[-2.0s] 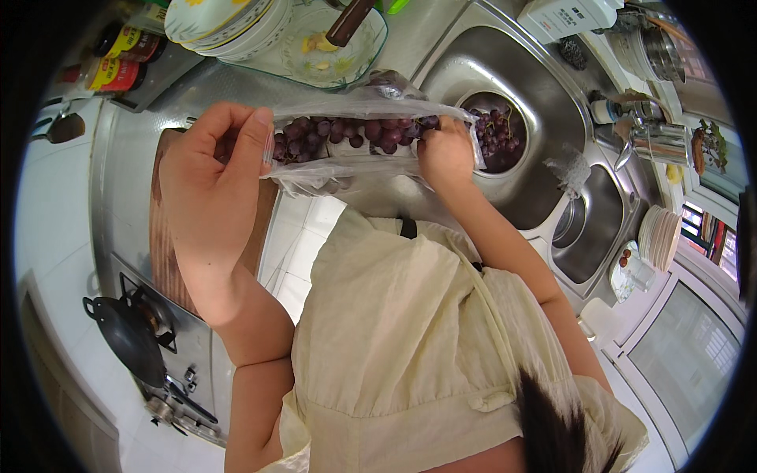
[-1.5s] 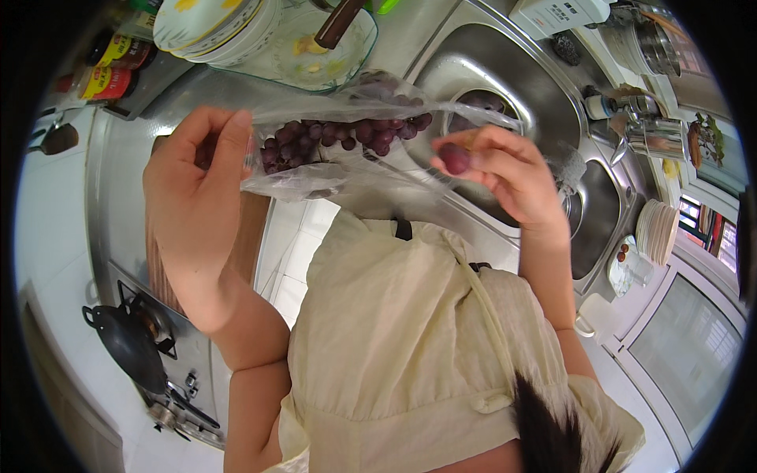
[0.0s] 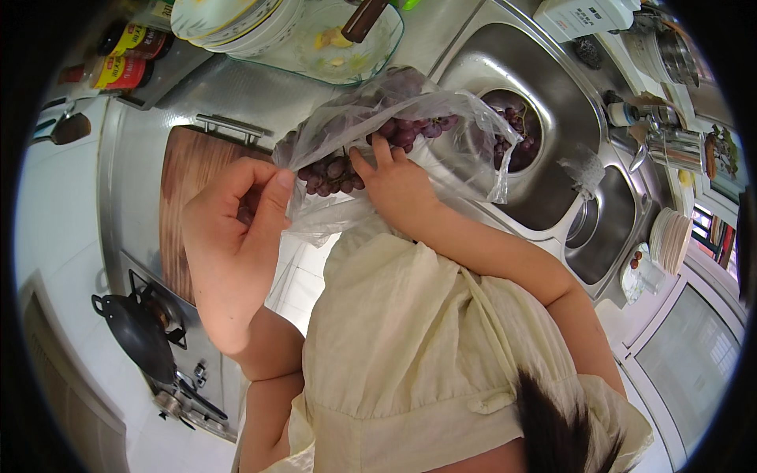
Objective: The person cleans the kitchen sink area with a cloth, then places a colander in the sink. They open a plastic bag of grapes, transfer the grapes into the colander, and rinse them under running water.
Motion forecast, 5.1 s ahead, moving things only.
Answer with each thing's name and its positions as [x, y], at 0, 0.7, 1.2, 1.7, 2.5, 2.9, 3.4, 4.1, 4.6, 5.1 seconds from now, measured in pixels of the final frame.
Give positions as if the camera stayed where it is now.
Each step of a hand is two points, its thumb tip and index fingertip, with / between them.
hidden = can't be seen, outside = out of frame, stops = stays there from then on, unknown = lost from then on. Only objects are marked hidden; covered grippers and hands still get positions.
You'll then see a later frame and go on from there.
clear plastic bag of grapes: [373, 148] [372, 148] [374, 147] [377, 142] [368, 143] [383, 141] [389, 134] [375, 128] stops
large bunch of purple grapes: [414, 128] [413, 124] [413, 118] [416, 120] [423, 121] [427, 118] [432, 122] [419, 127] [420, 119] [416, 120]
left hand: [283, 175]/[281, 189] [275, 161]/[274, 176] [254, 149]/[257, 161] [267, 150]/[267, 165] [263, 140]/[264, 153] [256, 134]/[262, 147] [266, 105]/[266, 118] [268, 84]/[269, 102] [288, 86]/[286, 100] [281, 93]/[281, 107]
right hand: [380, 182]/[363, 153] [377, 173]/[364, 147] [373, 192]/[366, 171] [354, 208]/[355, 186] [407, 176]/[400, 157] [496, 200]/[480, 195] [523, 150]/[528, 143] [457, 125]/[455, 95] [449, 137]/[455, 118] [430, 133]/[441, 115]

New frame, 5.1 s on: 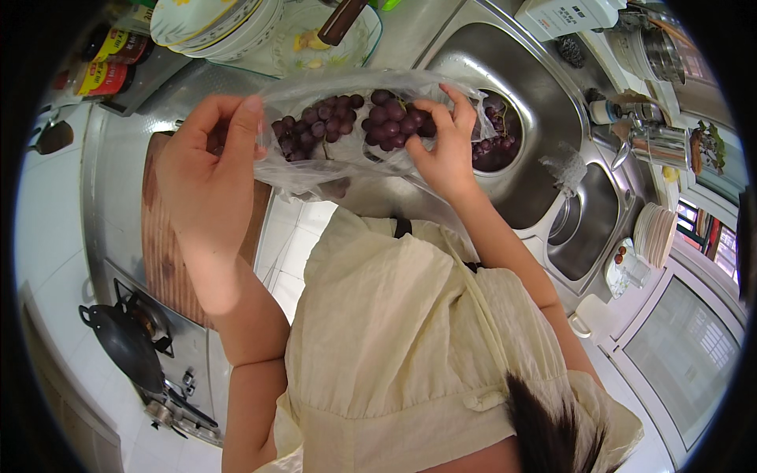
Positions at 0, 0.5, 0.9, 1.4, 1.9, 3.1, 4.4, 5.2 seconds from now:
clear plastic bag of grapes: [357, 132] [357, 129] [352, 128] [336, 137] [306, 151] [282, 179] [353, 140] [369, 143]
large bunch of purple grapes: [394, 122] [391, 124] [389, 123] [457, 118] [391, 136] [286, 157] [338, 156] [348, 156]
handful of loose grapes: hidden hidden hidden [372, 128] hidden hidden [394, 124] [385, 146]
left hand: [255, 100]/[256, 113] [264, 104]/[262, 117] [270, 108]/[268, 121] [264, 114]/[264, 126] [257, 113]/[260, 126] [234, 211]/[256, 209] [254, 141]/[264, 135] [280, 141]/[287, 135]
right hand: [408, 135]/[420, 116] [409, 113]/[413, 108] [412, 115]/[410, 110] [493, 110]/[479, 104] [422, 128]/[411, 127] [296, 146]/[297, 142] [417, 123]/[409, 104] [379, 145]/[398, 117]

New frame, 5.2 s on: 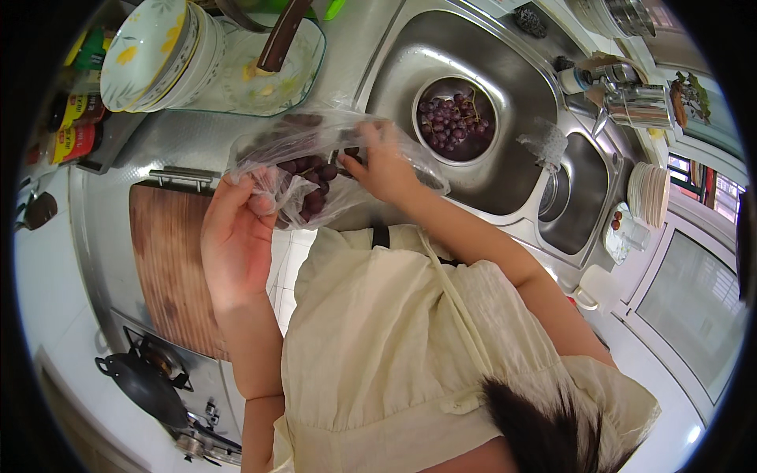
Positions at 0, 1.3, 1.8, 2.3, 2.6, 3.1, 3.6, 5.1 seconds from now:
clear plastic bag of grapes: [325, 166] [316, 172] [323, 174] [330, 173] [330, 173] [335, 174] [337, 171] [311, 173]
handful of loose grapes: [352, 157] [358, 157] [393, 167] [389, 155] [371, 160] [382, 186] [480, 177] hidden
left hand: [239, 183]/[245, 175] [240, 183]/[242, 176] [255, 178]/[260, 170] [247, 178]/[246, 174] [245, 180]/[247, 173] [246, 179]/[245, 177] [230, 191]/[228, 184] [212, 200]/[211, 193]
right hand: [347, 158]/[360, 126] [354, 169]/[354, 145] [376, 161]/[368, 148] [378, 163]/[377, 149] [368, 170]/[368, 155] [377, 190]/[374, 180] [479, 149]/[462, 148] [325, 207]/[328, 181]

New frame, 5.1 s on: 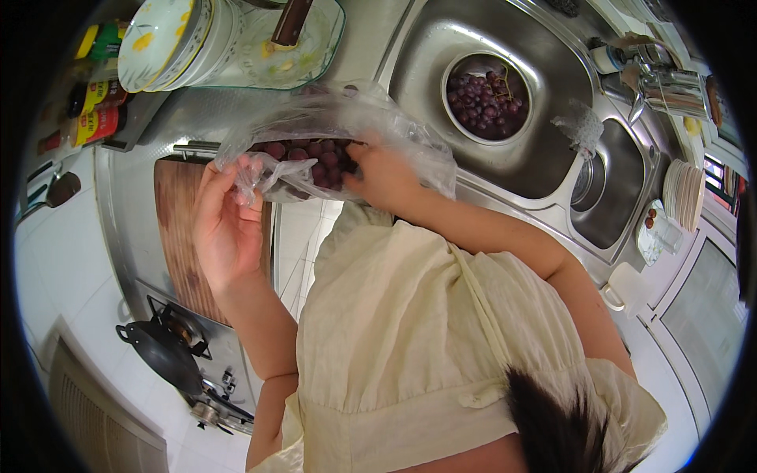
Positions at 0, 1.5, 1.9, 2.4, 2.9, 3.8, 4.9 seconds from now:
clear plastic bag of grapes: [331, 144] [321, 137] [336, 133] [328, 139] [299, 161] [305, 162] [296, 170]
large bunch of purple grapes: [322, 161] [308, 141] [315, 149] [305, 156] [294, 177] [287, 184] [331, 136]
few loose purple grapes: hidden hidden [490, 157] [500, 110] hidden hidden hidden
left hand: [227, 171]/[227, 163] [220, 159]/[223, 155] [225, 159]/[228, 149] [205, 185]/[210, 180] [214, 203]/[220, 200] [209, 198]/[217, 194] [207, 210]/[212, 206]
right hand: [348, 180]/[353, 154] [348, 92]/[358, 80] [497, 145]/[471, 145] [516, 95]/[520, 90] [321, 160]/[312, 149] [354, 145]/[344, 131] [362, 107]/[377, 105]

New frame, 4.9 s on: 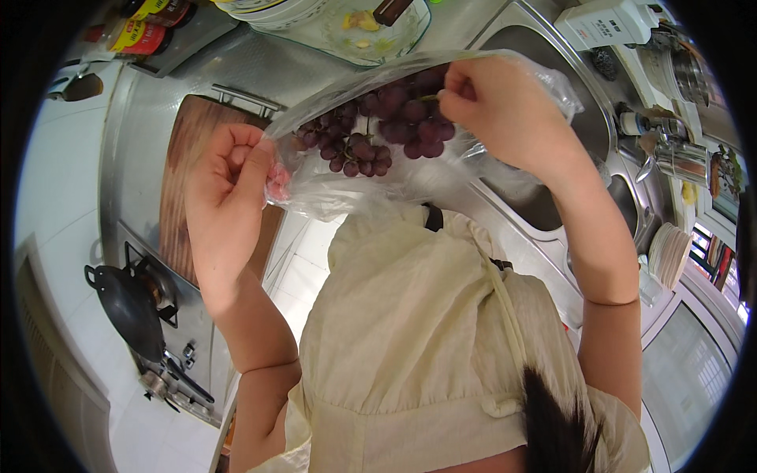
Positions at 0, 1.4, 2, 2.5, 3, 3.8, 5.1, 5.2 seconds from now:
clear plastic bag of grapes: [378, 132] [421, 144] [402, 115] [470, 133] [464, 148] [547, 436] [519, 436] [521, 442]
large bunch of purple grapes: [412, 116] [448, 133] [444, 126] [477, 144] [480, 149] hidden hidden hidden
left hand: [268, 140]/[272, 140] [278, 130]/[263, 126] [304, 89]/[291, 98] [289, 87]/[279, 101] [286, 110]/[275, 120] [554, 429]/[568, 412] [517, 422]/[509, 420] [513, 432]/[507, 429]
right hand: [452, 100]/[462, 104] [470, 124]/[473, 108] [422, 102]/[421, 97] [543, 170]/[551, 165] [536, 128]/[529, 129] [565, 443]/[573, 430] [507, 440]/[516, 441] [504, 431]/[511, 433]

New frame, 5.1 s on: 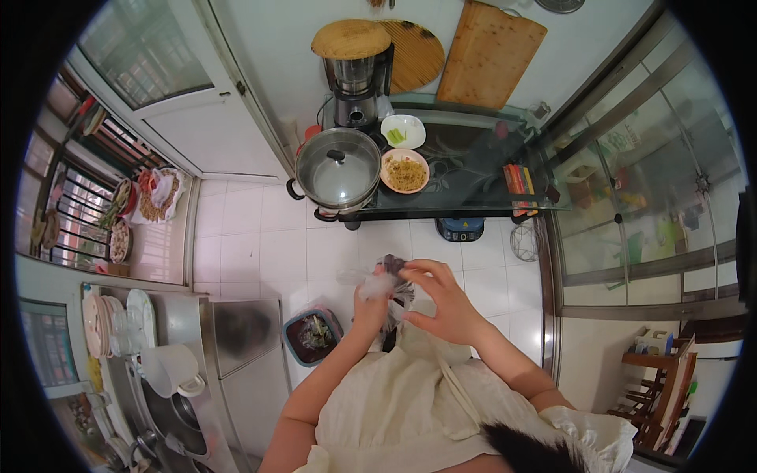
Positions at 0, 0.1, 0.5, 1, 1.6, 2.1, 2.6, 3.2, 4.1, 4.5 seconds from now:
clear plastic bag of grapes: [384, 290] [398, 260] [447, 168] [424, 99] [413, 94] [407, 95] [414, 87] hidden hidden hidden
left hand: [380, 275]/[391, 288] [416, 240]/[421, 250] [456, 184]/[453, 167] [392, 254]/[389, 255] [423, 285]/[420, 286] [425, 273]/[423, 274] [426, 266]/[420, 269] [462, 404]/[458, 407] [517, 470]/[516, 468] [577, 429]/[575, 426]
right hand: [407, 317]/[402, 276] [416, 284]/[419, 243] [439, 194]/[438, 184] [431, 92]/[430, 93] [422, 74]/[423, 80] [417, 81]/[417, 83] [453, 172]/[454, 176] [392, 285]/[396, 285] outside [545, 464]/[541, 464]

